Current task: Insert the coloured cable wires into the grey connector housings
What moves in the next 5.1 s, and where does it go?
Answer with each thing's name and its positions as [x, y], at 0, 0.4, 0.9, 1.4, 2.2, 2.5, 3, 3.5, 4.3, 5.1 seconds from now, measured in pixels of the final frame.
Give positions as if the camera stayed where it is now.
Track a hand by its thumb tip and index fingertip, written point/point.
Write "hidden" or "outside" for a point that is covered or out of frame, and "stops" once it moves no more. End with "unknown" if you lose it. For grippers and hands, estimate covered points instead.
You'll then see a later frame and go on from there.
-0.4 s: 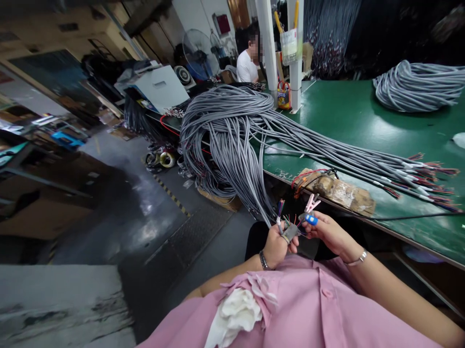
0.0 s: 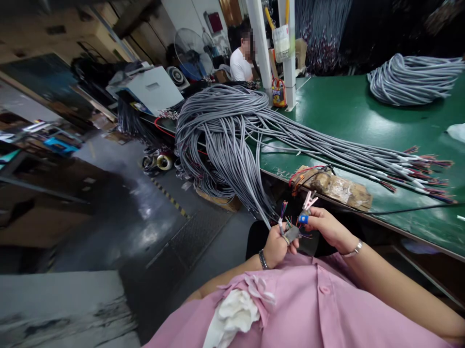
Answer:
grey cable end with coloured wires: [291, 231] [294, 233] [294, 226] [297, 219] [295, 218] [298, 218] [294, 220] [296, 218] [291, 220] [292, 224]
left hand: [297, 227]/[296, 242] [301, 231]/[297, 243] [300, 224]/[299, 233] [304, 217]/[303, 226] [301, 215]/[300, 224] [305, 216]/[302, 226] [299, 216]/[298, 226] [300, 214]/[301, 224] [296, 215]/[297, 225] [300, 221]/[298, 228]
right hand: [301, 220]/[304, 222] [298, 220]/[301, 223] [319, 196]/[307, 206] [319, 192]/[306, 200] [318, 194]/[305, 201] [317, 195]/[307, 201] [316, 195]/[306, 202] [315, 195]/[308, 200] [317, 196]/[307, 199] [315, 202]/[303, 209]

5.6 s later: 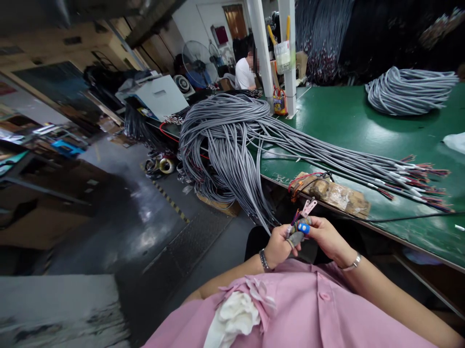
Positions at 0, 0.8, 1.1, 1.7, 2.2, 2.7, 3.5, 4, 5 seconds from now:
grey cable end with coloured wires: [295, 233] [295, 224] [297, 225] [300, 238] [296, 233] [290, 229] [296, 224] stops
left hand: [305, 235]/[300, 243] [300, 219]/[301, 230] [302, 221]/[302, 231] [311, 240]/[305, 247] [304, 231]/[303, 242] [295, 225]/[296, 236] [302, 221]/[301, 231] [299, 225]/[299, 235] [296, 221]/[297, 231]
right hand: [301, 228]/[300, 231] [316, 201]/[307, 208] [316, 202]/[306, 205] [303, 230]/[304, 232] [304, 227]/[305, 231] [300, 224]/[303, 228] [315, 201]/[306, 208] [322, 199]/[305, 206] [321, 200]/[306, 207]

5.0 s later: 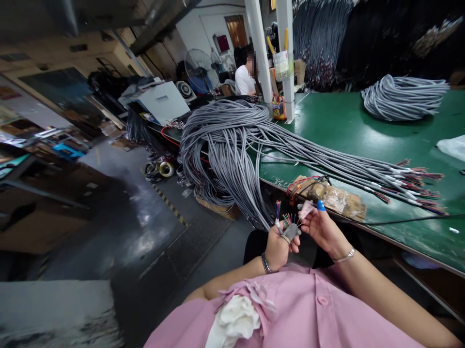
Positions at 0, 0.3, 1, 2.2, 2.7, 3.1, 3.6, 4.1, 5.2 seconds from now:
grey cable end with coloured wires: [291, 229] [288, 225] [292, 226] [299, 255] [294, 254] [292, 249] [290, 243] [285, 233] [295, 227]
left hand: [294, 223]/[295, 233] [292, 221]/[293, 227] [297, 224]/[296, 230] [306, 267]/[304, 258] [298, 258]/[295, 257] [298, 248]/[297, 256] [296, 242]/[294, 247] [288, 232]/[288, 237] [295, 226]/[292, 229]
right hand: [318, 203]/[303, 209] [315, 204]/[305, 210] [314, 204]/[304, 206] [304, 250]/[303, 246] [302, 244]/[301, 239] [298, 244]/[298, 241] [296, 240]/[297, 239] [296, 240]/[297, 244] [316, 205]/[305, 216]

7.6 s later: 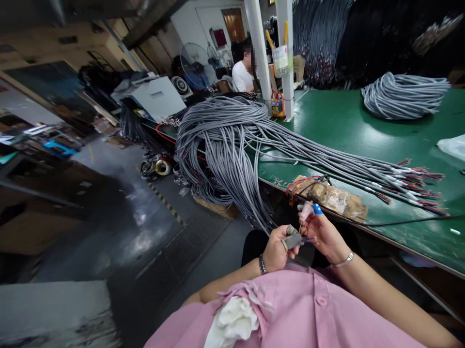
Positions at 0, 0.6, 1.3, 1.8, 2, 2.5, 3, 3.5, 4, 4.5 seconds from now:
grey cable end with coloured wires: [298, 238] [295, 231] [294, 231] [293, 236] [296, 240] [294, 236] [293, 230] [296, 228] [291, 230] [295, 226]
left hand: [299, 235]/[296, 241] [298, 229]/[295, 236] [296, 230]/[294, 236] [297, 234]/[294, 241] [302, 241]/[299, 245] [298, 234]/[299, 245] [295, 226]/[296, 234] [299, 224]/[299, 231] [295, 229]/[295, 235] [299, 226]/[298, 231]
right hand: [315, 206]/[304, 211] [312, 207]/[304, 212] [314, 207]/[304, 211] [301, 231]/[300, 231] [301, 232]/[301, 234] [300, 230]/[302, 235] [314, 207]/[303, 216] [315, 204]/[303, 208] [314, 206]/[303, 212] [312, 208]/[305, 212]

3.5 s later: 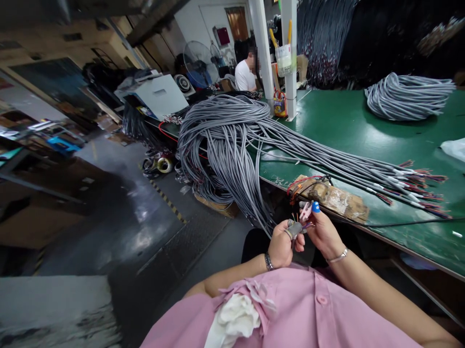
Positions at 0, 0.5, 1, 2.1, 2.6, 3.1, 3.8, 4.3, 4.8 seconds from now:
grey cable end with coloured wires: [296, 227] [292, 229] [296, 225] [294, 235] [296, 246] [290, 240] [293, 235] [298, 229] [298, 234]
left hand: [300, 223]/[300, 230] [296, 228]/[295, 234] [300, 225]/[299, 231] [298, 233]/[299, 239] [304, 249]/[302, 256] [295, 238]/[297, 253] [297, 232]/[296, 246] [304, 228]/[304, 239] [304, 232]/[302, 245]
right hand: [316, 204]/[304, 208] [315, 205]/[304, 212] [313, 208]/[306, 211] [303, 235]/[302, 236] [299, 238]/[300, 240] [298, 233]/[298, 235] [321, 214]/[308, 221] [316, 205]/[303, 212] [319, 204]/[304, 213]

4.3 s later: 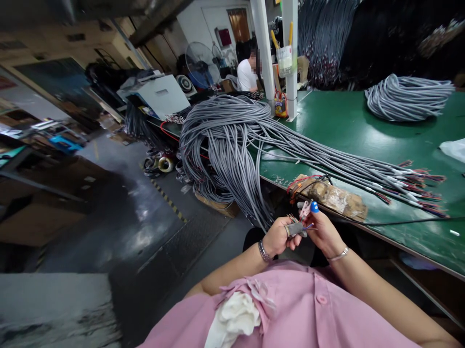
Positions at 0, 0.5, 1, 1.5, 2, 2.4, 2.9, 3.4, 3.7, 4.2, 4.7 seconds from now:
left hand: [303, 225]/[303, 237] [303, 230]/[301, 242] [302, 223]/[303, 234] [302, 224]/[303, 233] [298, 225]/[298, 235] [301, 224]/[301, 234] [296, 230]/[296, 241] [296, 231]/[294, 241] [290, 224]/[292, 233] [297, 225]/[296, 233] [300, 223]/[298, 231]
right hand: [316, 204]/[303, 211] [318, 203]/[304, 211] [316, 203]/[304, 211] [316, 201]/[303, 205] [314, 204]/[303, 207] [313, 203]/[304, 208] [302, 231]/[301, 230] [298, 229]/[301, 233] [299, 228]/[300, 231] [314, 207]/[305, 214] [312, 203]/[305, 210]

